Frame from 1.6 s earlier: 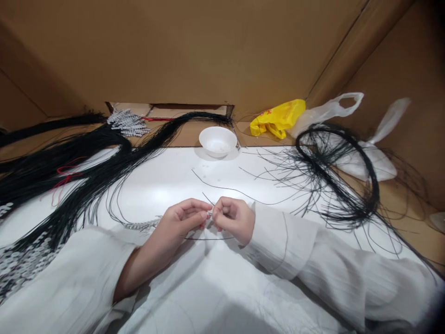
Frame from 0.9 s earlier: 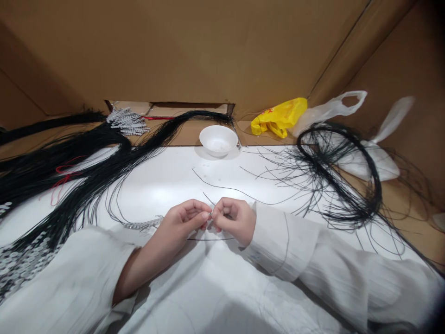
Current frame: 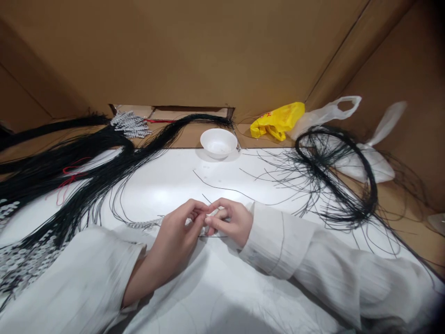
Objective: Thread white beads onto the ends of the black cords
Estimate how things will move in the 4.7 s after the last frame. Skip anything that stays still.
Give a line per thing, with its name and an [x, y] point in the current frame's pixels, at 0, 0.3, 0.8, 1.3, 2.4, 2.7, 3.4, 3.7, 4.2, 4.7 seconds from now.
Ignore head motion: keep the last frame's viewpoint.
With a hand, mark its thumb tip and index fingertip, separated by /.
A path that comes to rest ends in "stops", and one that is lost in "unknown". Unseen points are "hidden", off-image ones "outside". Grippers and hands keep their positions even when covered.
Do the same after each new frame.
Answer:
black cords being beaded: [208, 216] [210, 213] [225, 206] [212, 210] [212, 213] [213, 214] [208, 216] [210, 215] stops
left hand: [207, 217]/[212, 217] [197, 210]/[202, 204] [194, 210]/[197, 214] [195, 204]/[199, 205] [198, 206]/[198, 213] [197, 205]/[197, 213] [202, 211]/[201, 222] [205, 215]/[205, 223] [203, 213]/[208, 217] [207, 213]/[209, 214]
right hand: [206, 218]/[208, 217] [211, 218]/[212, 214] [217, 198]/[218, 201] [221, 219]/[212, 210] [209, 216]/[215, 217] [209, 205]/[214, 215] [207, 220]/[211, 218] [210, 220]/[211, 219] [211, 217]/[212, 217] [213, 213]/[212, 216]

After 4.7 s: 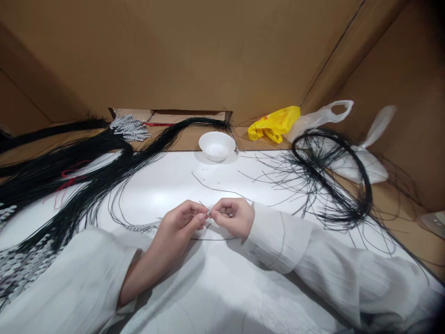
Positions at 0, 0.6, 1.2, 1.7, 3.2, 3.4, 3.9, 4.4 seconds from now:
left hand: [206, 214]/[208, 216] [208, 215]/[211, 217] [210, 216]/[212, 217] [209, 216]/[210, 216] [209, 220]/[206, 220] [210, 222]/[205, 220] [211, 221]/[205, 217] [206, 220]/[200, 213]
right hand: [211, 215]/[211, 218] [214, 217]/[214, 221] [214, 217]/[214, 222] [213, 218]/[215, 223] [211, 223]/[211, 222] stops

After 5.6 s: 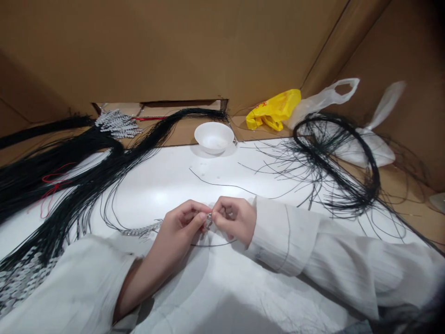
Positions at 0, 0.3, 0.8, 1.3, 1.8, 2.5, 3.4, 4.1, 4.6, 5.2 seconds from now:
left hand: [208, 212]/[212, 214] [210, 213]/[213, 215] [210, 213]/[213, 213] [210, 212]/[212, 218] [209, 212]/[210, 218] [209, 214]/[211, 220] [210, 219]/[210, 219] [208, 221]/[209, 222] [207, 220]/[209, 222] [203, 224]/[208, 225]

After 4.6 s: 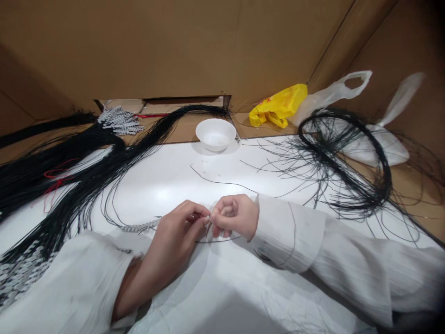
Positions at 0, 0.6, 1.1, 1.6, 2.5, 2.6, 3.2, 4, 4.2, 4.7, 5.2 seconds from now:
left hand: [207, 218]/[209, 220] [203, 222]/[207, 224] [204, 223]/[207, 227] [204, 218]/[209, 220] [207, 218]/[211, 220] [208, 218]/[211, 219] [207, 219]/[210, 222] [203, 225]/[207, 226] stops

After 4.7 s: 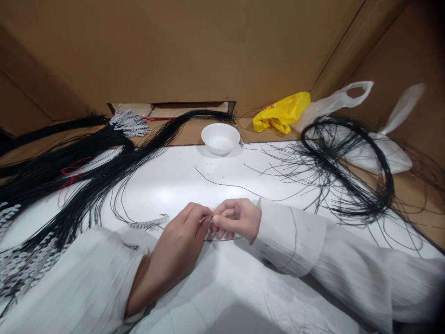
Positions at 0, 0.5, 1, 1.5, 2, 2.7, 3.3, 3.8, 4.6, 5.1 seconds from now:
black cords being beaded: [213, 218] [214, 218] [212, 219] [212, 215] [224, 209] [226, 209] [214, 216] [213, 221] [211, 223] [213, 220]
left hand: [205, 221]/[209, 221] [206, 222]/[213, 224] [211, 215]/[209, 217] [202, 207]/[200, 208] [193, 166]/[190, 170] [197, 154]/[198, 158] [203, 217]/[202, 215] [206, 218]/[211, 222] [210, 223]/[214, 229] [208, 221]/[213, 218]
right hand: [210, 219]/[214, 220] [210, 221]/[215, 223] [212, 222]/[214, 221] [226, 221]/[215, 219] [225, 210]/[216, 205] [214, 199]/[216, 204] [212, 219]/[210, 217] [213, 226]/[211, 224] [214, 227]/[215, 229] [215, 225]/[218, 226]

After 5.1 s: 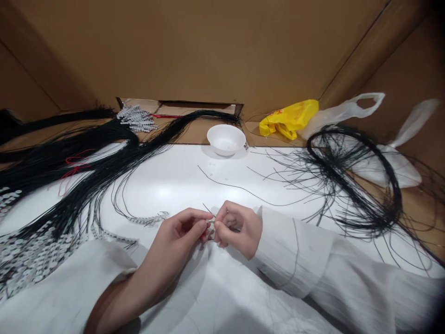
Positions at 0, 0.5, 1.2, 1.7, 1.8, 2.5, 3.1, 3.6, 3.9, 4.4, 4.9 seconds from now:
black cords being beaded: [214, 221] [214, 220] [213, 221] [214, 223] [214, 222] [212, 225] [208, 228] [209, 227] [245, 177] [232, 175] [204, 215]
left hand: [209, 221]/[214, 219] [209, 221]/[213, 222] [209, 221]/[213, 223] [209, 223]/[211, 224] [210, 223]/[212, 224] [212, 224]/[212, 227] [207, 228]/[206, 230] [202, 226]/[202, 224] [205, 225]/[205, 221] [207, 225]/[203, 224] [205, 226]/[200, 216]
right hand: [216, 227]/[219, 228] [215, 226]/[218, 228] [216, 227]/[218, 229] [215, 229]/[218, 230] [214, 229]/[218, 230] [214, 229]/[216, 232] [211, 231]/[213, 231] [218, 230]/[212, 231] [236, 174]/[234, 176] [224, 178]/[222, 180] [202, 221]/[203, 218]

